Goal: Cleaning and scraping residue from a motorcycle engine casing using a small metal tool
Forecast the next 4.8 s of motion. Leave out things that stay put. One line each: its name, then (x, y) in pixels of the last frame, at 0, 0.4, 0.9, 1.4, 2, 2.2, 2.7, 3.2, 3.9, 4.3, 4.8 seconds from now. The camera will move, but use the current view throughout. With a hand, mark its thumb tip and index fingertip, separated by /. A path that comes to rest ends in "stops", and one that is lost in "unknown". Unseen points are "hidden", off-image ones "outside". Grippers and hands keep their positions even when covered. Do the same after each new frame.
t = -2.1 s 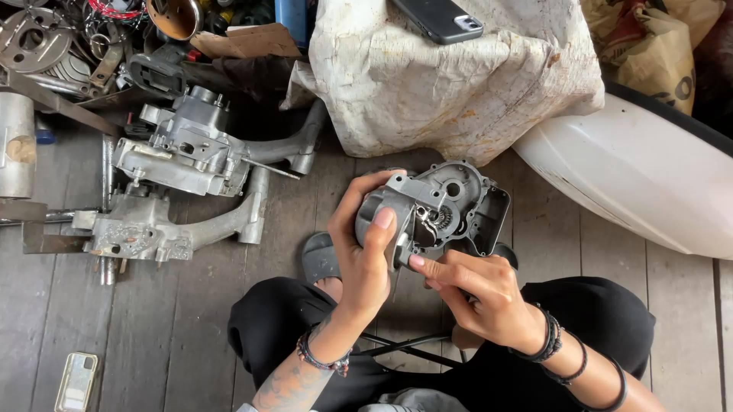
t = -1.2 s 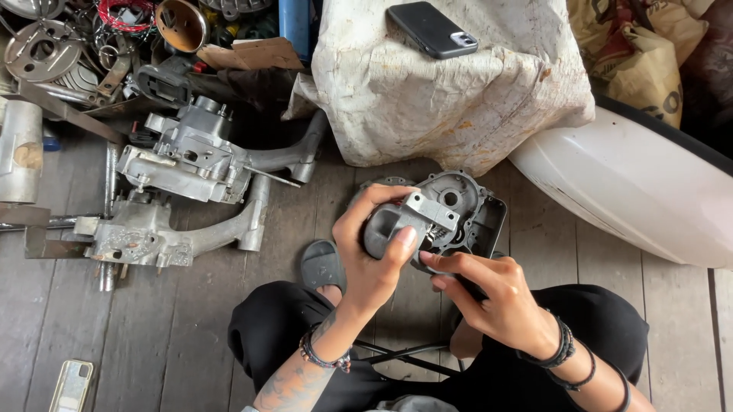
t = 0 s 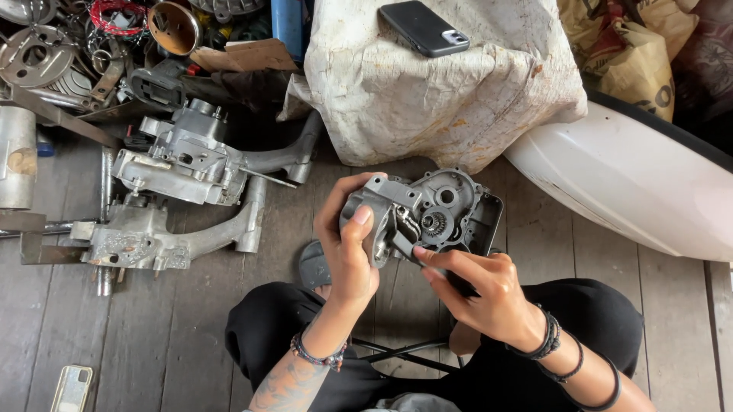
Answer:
small rounded gray metal housing: (381, 217) (381, 219) (404, 225) (423, 230) (429, 230) (430, 229) (398, 216) (401, 220) (419, 228) (423, 232) (426, 233)
long curved gray metal tool: (454, 279) (450, 287) (443, 247) (452, 250) (455, 250) (455, 249) (484, 286) (475, 302) (480, 318) (487, 320) (487, 326)
left hand: (366, 211)/(381, 185) (361, 207)/(382, 185) (402, 213)/(415, 199) (420, 211)/(430, 202) (427, 213)/(434, 203) (427, 212)/(435, 201) (380, 182)/(394, 192) (384, 188)/(397, 197) (406, 197)/(418, 209) (414, 201)/(422, 215) (416, 202)/(423, 217)
right hand: (430, 269)/(432, 268) (427, 276)/(429, 277) (459, 269)/(429, 248) (458, 269)/(440, 259) (464, 271)/(448, 258) (462, 269)/(446, 260) (486, 293)/(492, 296) (478, 290)/(441, 296) (444, 291)/(443, 274) stops

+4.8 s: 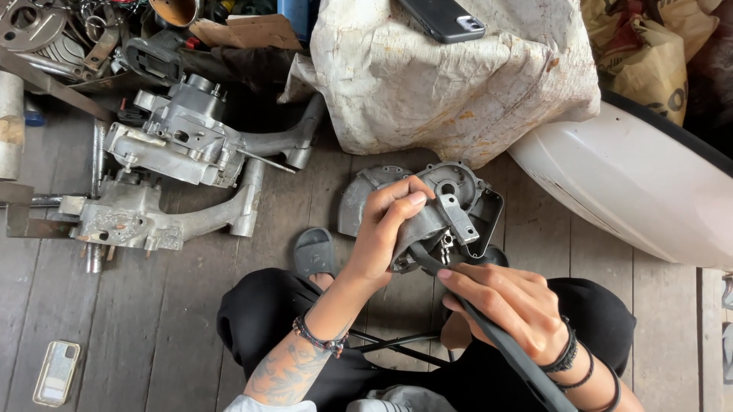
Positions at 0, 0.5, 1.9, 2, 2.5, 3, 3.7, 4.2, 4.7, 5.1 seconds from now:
long curved gray metal tool: (490, 327) (492, 326) (474, 328) (471, 327) (477, 332) (467, 333) (505, 333) (506, 329) (496, 329) (499, 335)
left hand: (421, 195)/(427, 210) (418, 194)/(426, 210) (418, 188)/(422, 208) (422, 191)/(427, 209) (427, 194)/(423, 220) (436, 193)/(427, 219) (435, 192)/(428, 220) (415, 180)/(429, 192) (423, 188)/(423, 213) (438, 195)/(440, 213)
right hand: (451, 291)/(446, 275) (467, 305)/(461, 288) (450, 304)/(443, 285) (439, 323)/(433, 281) (450, 292)/(442, 276) (445, 305)/(441, 286) (479, 310)/(471, 298) (485, 317)/(482, 298) (456, 299)/(449, 282) (471, 306)/(461, 293)

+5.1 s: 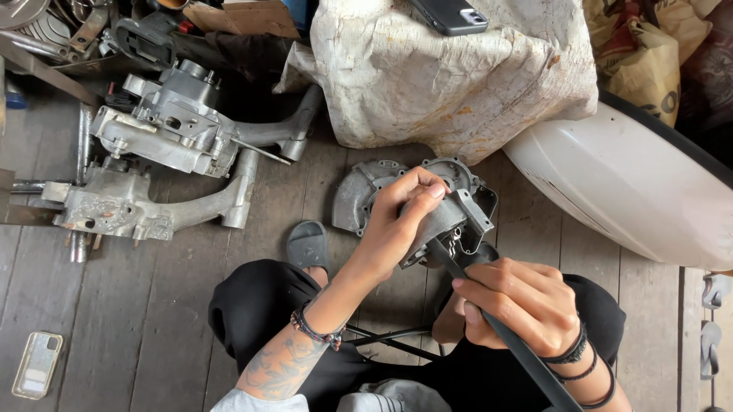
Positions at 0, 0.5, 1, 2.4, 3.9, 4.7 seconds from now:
small rounded gray metal housing: (443, 222) (434, 215) (425, 208) (428, 205) (437, 215) (419, 202)
long curved gray metal tool: (499, 326) (489, 321) (467, 311) (489, 313) (500, 306) (499, 302)
left hand: (440, 186)/(441, 205) (422, 178)/(434, 192) (408, 170)/(425, 176) (405, 165)/(421, 174) (421, 176)/(435, 184) (388, 159)/(411, 163)
right hand: (472, 298)/(462, 285) (466, 303)/(456, 284) (455, 296)/(446, 279) (474, 291)/(465, 278) (466, 271)/(453, 258) (477, 279)/(467, 282)

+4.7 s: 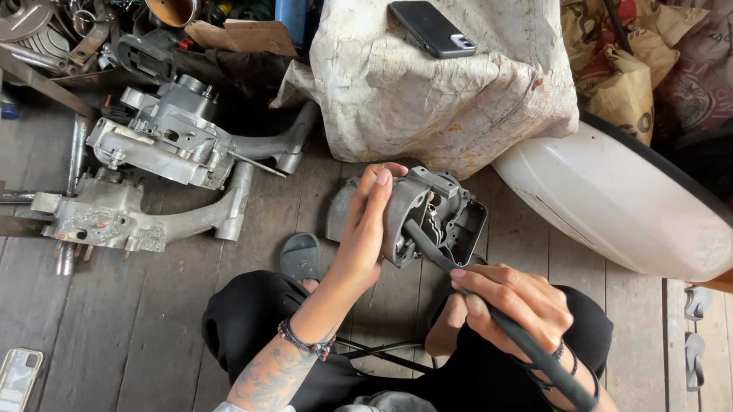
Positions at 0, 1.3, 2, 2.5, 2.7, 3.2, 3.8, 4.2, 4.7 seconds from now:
small rounded gray metal housing: (415, 213) (395, 208) (384, 204) (383, 209) (381, 198) (379, 215) (382, 244) (365, 249) (335, 256)
long curved gray metal tool: (493, 308) (433, 300) (443, 313) (449, 260) (432, 256) (434, 289) (430, 314) (428, 325) (405, 318)
left hand: (386, 172)/(407, 176) (358, 169)/(382, 168) (348, 163)/(382, 161) (353, 172)/(395, 174) (358, 165)/(391, 168) (359, 182)/(398, 186) (353, 223)/(381, 206) (337, 237)/(360, 213) (293, 247)/(355, 224)
right hand: (471, 286)/(462, 289) (425, 298)/(425, 287) (432, 310)/(428, 298) (510, 291)/(468, 293) (444, 287)/(451, 288) (442, 300)/(442, 292) (435, 327)/(428, 308) (432, 340)/(422, 304) (410, 336)/(404, 307)

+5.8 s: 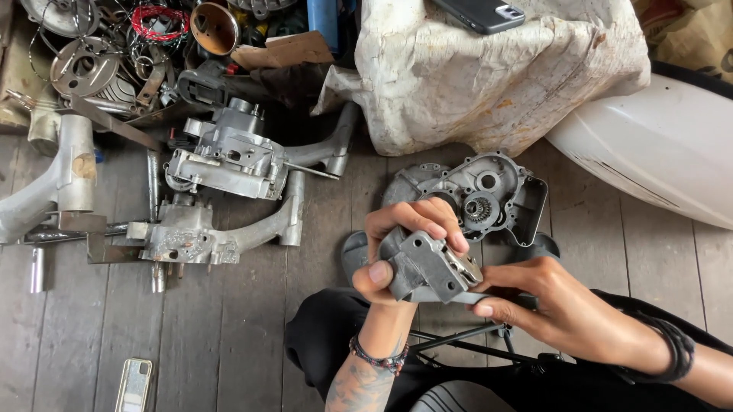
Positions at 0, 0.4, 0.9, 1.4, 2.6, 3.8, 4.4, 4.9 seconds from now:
small rounded gray metal housing: (425, 267) (408, 238) (432, 250) (432, 242) (426, 238) (432, 237) (439, 237) (437, 255)
long curved gray metal tool: (479, 298) (496, 281) (482, 302) (478, 304) (498, 283) (491, 289) (480, 308) (490, 324)
left hand: (388, 266)/(441, 240) (363, 231)/(412, 209) (403, 247)/(454, 221) (405, 238)/(449, 216) (398, 238)/(437, 208) (407, 237)/(444, 208) (426, 243)/(444, 206) (408, 264)/(446, 229)
right hand: (473, 310)/(472, 312) (494, 294)/(498, 286) (478, 314)/(486, 320) (470, 312)/(492, 322) (509, 298)/(524, 297) (490, 302)/(510, 306) (476, 323)/(495, 333) (487, 328)/(514, 366)

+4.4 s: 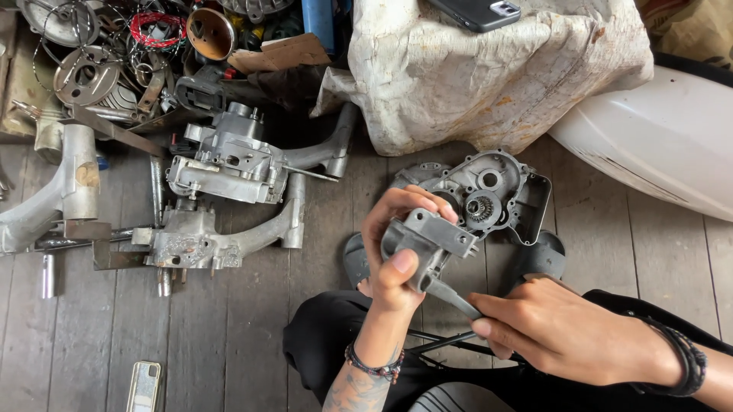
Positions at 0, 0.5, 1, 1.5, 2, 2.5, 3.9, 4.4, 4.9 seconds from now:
small rounded gray metal housing: (426, 246) (424, 265) (412, 265) (444, 284) (435, 288) (444, 288) (447, 274) (434, 259) (433, 247)
long curved gray metal tool: (475, 314) (482, 332) (494, 330) (502, 312) (504, 310) (504, 320) (497, 309) (499, 301) (510, 302)
left hand: (412, 253)/(432, 213) (393, 275)/(433, 237) (377, 270)/(420, 239) (430, 303)/(458, 261) (415, 307)/(440, 262) (428, 309)/(442, 261) (440, 291)/(445, 244) (421, 266)/(426, 230) (418, 254)/(424, 222)
right hand: (471, 329)/(491, 339) (478, 338)/(507, 375) (481, 328)/(505, 374) (499, 303)/(515, 324) (512, 317)/(514, 322) (504, 326)/(535, 350) (496, 313)/(518, 335) (496, 314)/(517, 316) (509, 317)/(514, 293)

